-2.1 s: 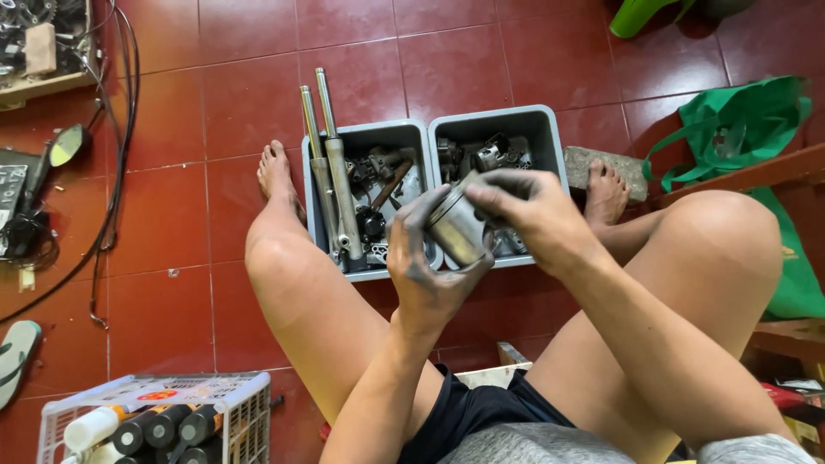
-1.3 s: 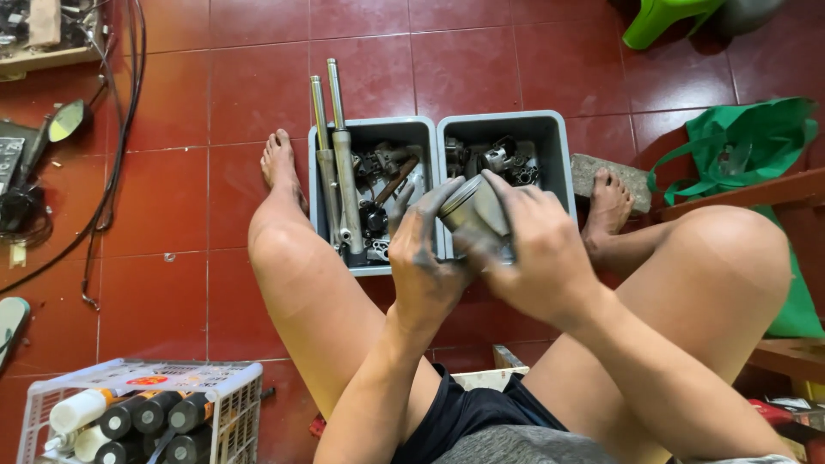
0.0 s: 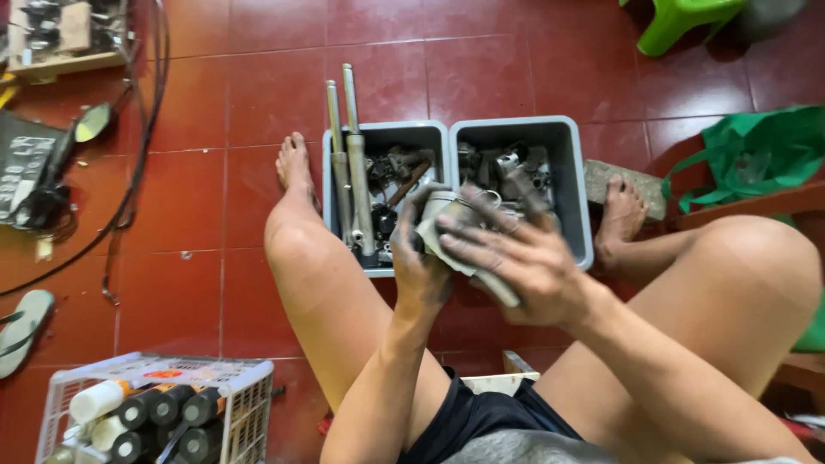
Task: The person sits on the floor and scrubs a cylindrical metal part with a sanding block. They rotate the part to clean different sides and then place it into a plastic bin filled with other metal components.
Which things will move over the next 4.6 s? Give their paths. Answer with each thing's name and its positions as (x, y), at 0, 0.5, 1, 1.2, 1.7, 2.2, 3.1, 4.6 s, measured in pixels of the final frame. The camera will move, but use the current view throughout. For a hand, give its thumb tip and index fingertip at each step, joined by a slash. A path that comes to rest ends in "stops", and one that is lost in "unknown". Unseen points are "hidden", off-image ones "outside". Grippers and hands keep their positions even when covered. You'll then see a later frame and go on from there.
cylindrical metal piston: (442, 219) (453, 220) (423, 217) (431, 205) (409, 216) (447, 224) (422, 215) (435, 221)
folded gray sandpaper: (467, 258) (452, 265) (443, 261) (428, 241) (437, 247) (467, 270) (469, 232) (462, 249)
left hand: (456, 227)/(443, 190) (461, 222)/(460, 201) (459, 212)/(455, 189) (461, 206)/(455, 181) (446, 212)/(438, 184) (463, 214)/(446, 179) (429, 215)/(411, 169) (450, 217)/(432, 175)
right hand: (470, 264)/(443, 240) (450, 293)/(419, 270) (439, 264)/(413, 246) (434, 246)/(404, 222) (447, 256)/(416, 233) (471, 279)/(433, 257) (462, 249)/(444, 216) (461, 243)/(434, 220)

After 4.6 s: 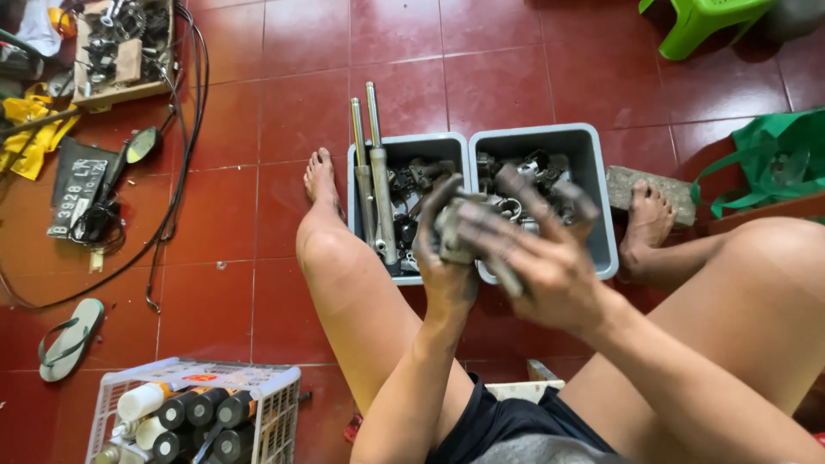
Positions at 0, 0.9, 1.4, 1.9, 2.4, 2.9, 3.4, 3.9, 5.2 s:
cylindrical metal piston: (460, 227) (474, 228) (484, 239) (470, 228) (471, 228) (472, 218) (483, 227) (476, 208) (496, 242)
folded gray sandpaper: (487, 254) (490, 271) (508, 228) (477, 282) (487, 262) (499, 242) (501, 229) (552, 189) (541, 274)
left hand: (475, 223)/(457, 182) (482, 231)/(465, 182) (492, 234)/(457, 181) (491, 230)/(462, 190) (478, 232)/(467, 191) (485, 215)/(469, 180) (495, 236)/(458, 179) (480, 228)/(465, 174) (514, 255)/(501, 203)
right hand: (486, 247)/(460, 225) (495, 269)/(459, 257) (512, 244)/(487, 216) (475, 280)/(442, 266) (492, 272)/(462, 242) (497, 253)/(473, 227) (502, 234)/(484, 209) (571, 199)/(567, 165) (546, 274)/(511, 239)

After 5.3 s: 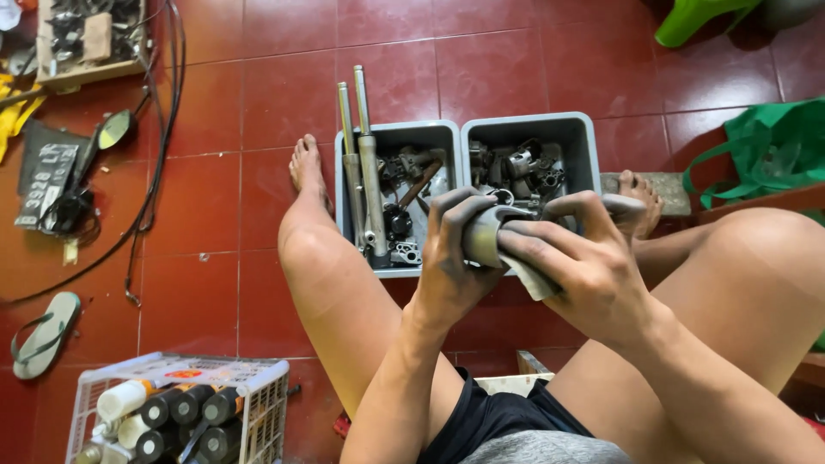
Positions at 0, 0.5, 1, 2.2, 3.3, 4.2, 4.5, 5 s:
cylindrical metal piston: (486, 236) (491, 238) (489, 239) (484, 239) (482, 237) (479, 232) (461, 219) (453, 220)
folded gray sandpaper: (527, 273) (530, 274) (531, 274) (527, 277) (534, 267) (537, 267) (551, 242) (589, 182)
left hand: (512, 254)/(488, 198) (513, 251)/(497, 198) (502, 241)/(500, 201) (515, 251)/(488, 202) (526, 255)/(484, 202) (525, 251)/(482, 196) (502, 237)/(477, 193) (397, 208)/(454, 181)
right hand: (515, 266)/(501, 235) (545, 282)/(501, 249) (547, 280)/(503, 243) (520, 271)/(488, 256) (515, 273)/(492, 255) (524, 267)/(492, 246) (530, 259)/(513, 245) (582, 190)/(571, 181)

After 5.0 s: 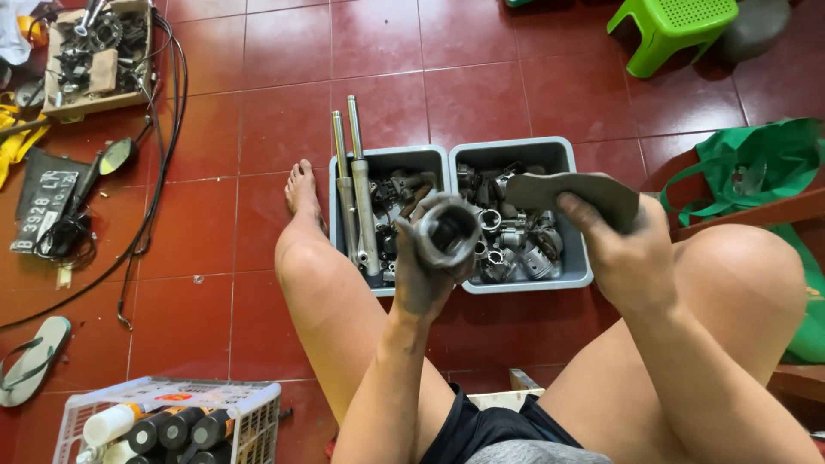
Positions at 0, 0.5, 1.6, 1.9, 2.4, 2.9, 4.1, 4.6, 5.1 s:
cylindrical metal piston: (446, 233) (456, 255) (459, 254) (460, 253) (457, 248) (451, 252) (455, 250) (447, 249) (457, 259)
folded gray sandpaper: (574, 197) (501, 306) (501, 295) (502, 295) (505, 297) (507, 294) (506, 286) (505, 289) (499, 293)
left hand: (393, 221)/(447, 197) (433, 237)/(463, 226) (439, 227)/(472, 228) (449, 223)/(467, 208) (429, 227)/(461, 228) (419, 228)/(452, 229) (424, 230)/(458, 229) (415, 230)/(451, 231) (422, 241)/(462, 236)
right hand: (567, 205)/(557, 197) (491, 297)/(469, 265) (494, 284)/(473, 276) (492, 286)/(474, 276) (499, 295)/(470, 270) (499, 295)/(463, 269) (503, 284)/(468, 264) (516, 287)/(467, 263) (485, 276)/(483, 271)

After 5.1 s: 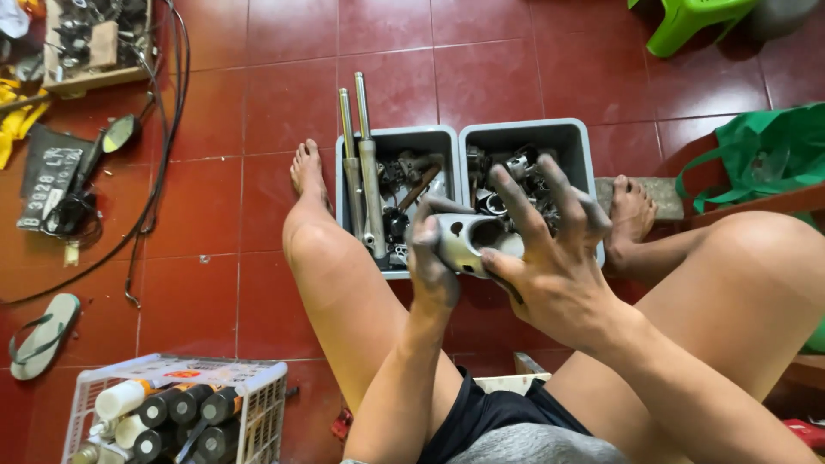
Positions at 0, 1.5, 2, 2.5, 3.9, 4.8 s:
cylindrical metal piston: (464, 242) (458, 249) (471, 251) (476, 255) (466, 248) (473, 251)
folded gray sandpaper: (507, 277) (509, 279) (510, 281) (509, 273) (514, 247) (589, 216)
left hand: (428, 224)/(469, 219) (424, 243)/(460, 223) (441, 233)/(476, 226) (447, 236)/(477, 229) (433, 233)/(470, 218) (456, 257)/(471, 214)
right hand: (493, 259)/(490, 254) (525, 277)/(472, 260) (509, 273)/(495, 268) (511, 276)/(497, 270) (540, 270)/(487, 260) (618, 244)/(584, 220)

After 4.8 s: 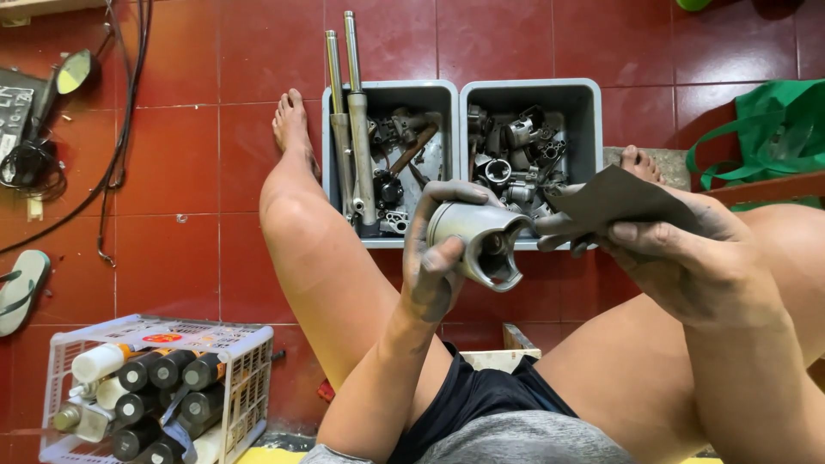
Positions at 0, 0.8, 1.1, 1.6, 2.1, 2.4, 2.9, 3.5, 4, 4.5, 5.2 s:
cylindrical metal piston: (478, 241) (462, 230) (471, 222) (481, 219) (476, 218) (475, 225) (464, 233) (461, 229) (436, 215) (459, 226) (456, 222)
folded gray sandpaper: (611, 204) (598, 219) (600, 215) (628, 202) (566, 212) (524, 239) (512, 252) (510, 259) (538, 228) (509, 257) (515, 250)
left hand: (458, 248)/(477, 196) (422, 217)/(461, 187) (422, 202)/(465, 180) (478, 263)/(473, 179) (513, 256)/(478, 181) (472, 237)/(475, 192) (447, 211)/(457, 202) (441, 207)/(447, 205) (406, 190)/(421, 187) (444, 205)/(447, 204) (443, 201)/(448, 202)
right hand: (640, 237)/(605, 208) (616, 242)/(595, 187) (614, 249)/(584, 210) (610, 227)/(665, 216) (579, 231)/(573, 198) (542, 273)/(511, 226) (533, 266)/(496, 243) (509, 273)/(482, 256) (541, 242)/(522, 213) (486, 274)/(483, 223) (494, 264)/(509, 226)

